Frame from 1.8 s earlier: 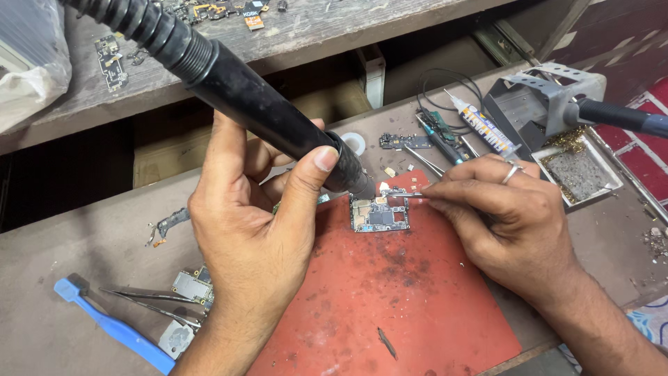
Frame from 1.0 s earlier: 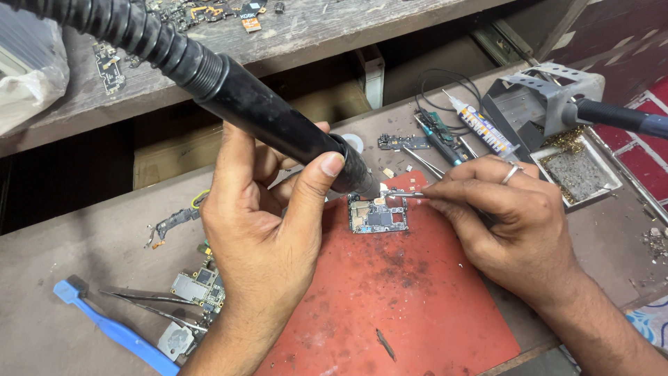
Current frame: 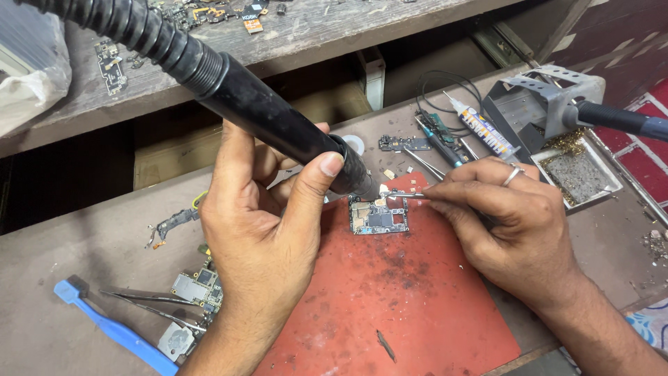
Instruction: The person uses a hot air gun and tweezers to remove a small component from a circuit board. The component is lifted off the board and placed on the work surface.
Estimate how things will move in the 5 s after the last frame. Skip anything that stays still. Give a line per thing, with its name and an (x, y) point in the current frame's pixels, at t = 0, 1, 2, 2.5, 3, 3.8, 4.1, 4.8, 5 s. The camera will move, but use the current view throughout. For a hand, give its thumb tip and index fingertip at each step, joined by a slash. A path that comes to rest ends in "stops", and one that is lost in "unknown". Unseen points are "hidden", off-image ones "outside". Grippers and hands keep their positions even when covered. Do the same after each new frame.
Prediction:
left hand: (330, 159)/(264, 85) (327, 160)/(265, 88) (329, 158)/(279, 93) (330, 159)/(279, 97) (330, 158)/(274, 91) (329, 155)/(272, 89) (326, 155)/(266, 85) (323, 154)/(249, 75) (321, 154)/(251, 75)

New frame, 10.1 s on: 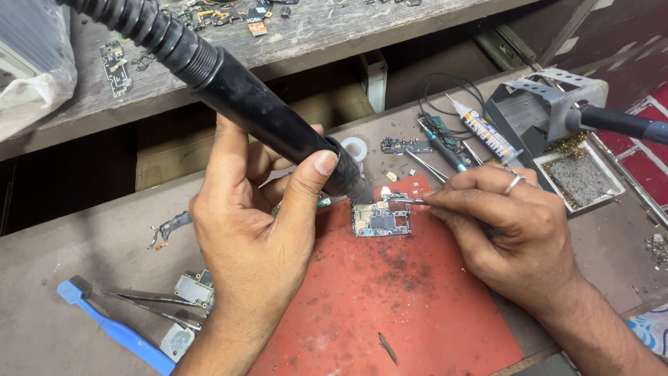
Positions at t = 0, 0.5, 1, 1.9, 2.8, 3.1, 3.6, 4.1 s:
left hand: (324, 155)/(249, 75) (323, 162)/(253, 87) (330, 157)/(259, 79) (330, 161)/(274, 88) (327, 159)/(256, 82) (329, 160)/(261, 83) (330, 159)/(265, 81) (328, 157)/(271, 83)

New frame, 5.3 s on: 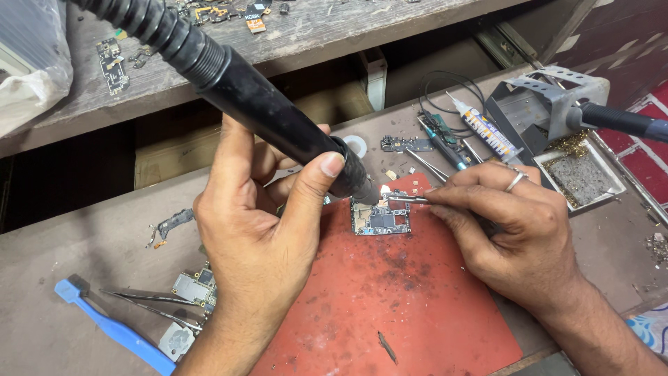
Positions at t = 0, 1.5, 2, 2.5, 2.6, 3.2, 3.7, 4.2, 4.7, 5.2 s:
black hot air gun: (278, 119) (273, 116) (275, 118) (277, 117) (278, 116) (268, 111) (269, 114) (284, 120) (286, 134) (275, 134)
left hand: (328, 157)/(255, 74) (329, 151)/(255, 73) (327, 158)/(258, 86) (330, 158)/(270, 81) (330, 156)/(272, 80) (320, 158)/(247, 83) (321, 151)/(244, 73) (329, 154)/(247, 74) (333, 160)/(248, 82) (323, 161)/(236, 86)

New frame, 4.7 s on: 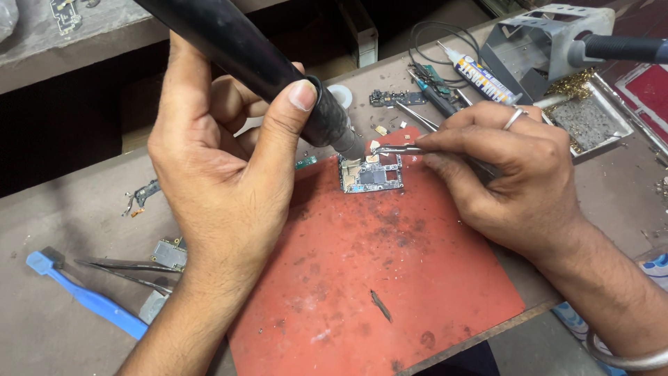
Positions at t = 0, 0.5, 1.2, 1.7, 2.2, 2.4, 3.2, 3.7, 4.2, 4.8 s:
black hot air gun: (246, 52) (234, 53) (238, 57) (241, 58) (242, 59) (239, 60) (233, 52) (241, 57) stops
left hand: (303, 82)/outside (292, 84)/outside (298, 80)/outside (298, 89)/outside (297, 94)/(193, 3) (296, 89)/outside (290, 87)/outside (296, 96)/(197, 6) (301, 87)/outside (298, 90)/outside

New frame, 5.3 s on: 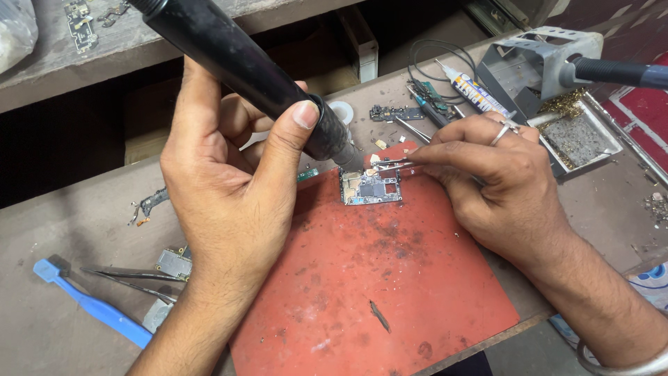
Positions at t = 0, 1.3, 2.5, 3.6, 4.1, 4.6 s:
right hand: (434, 166)/(415, 157) (450, 169)/(412, 163) (456, 173)/(420, 172) stops

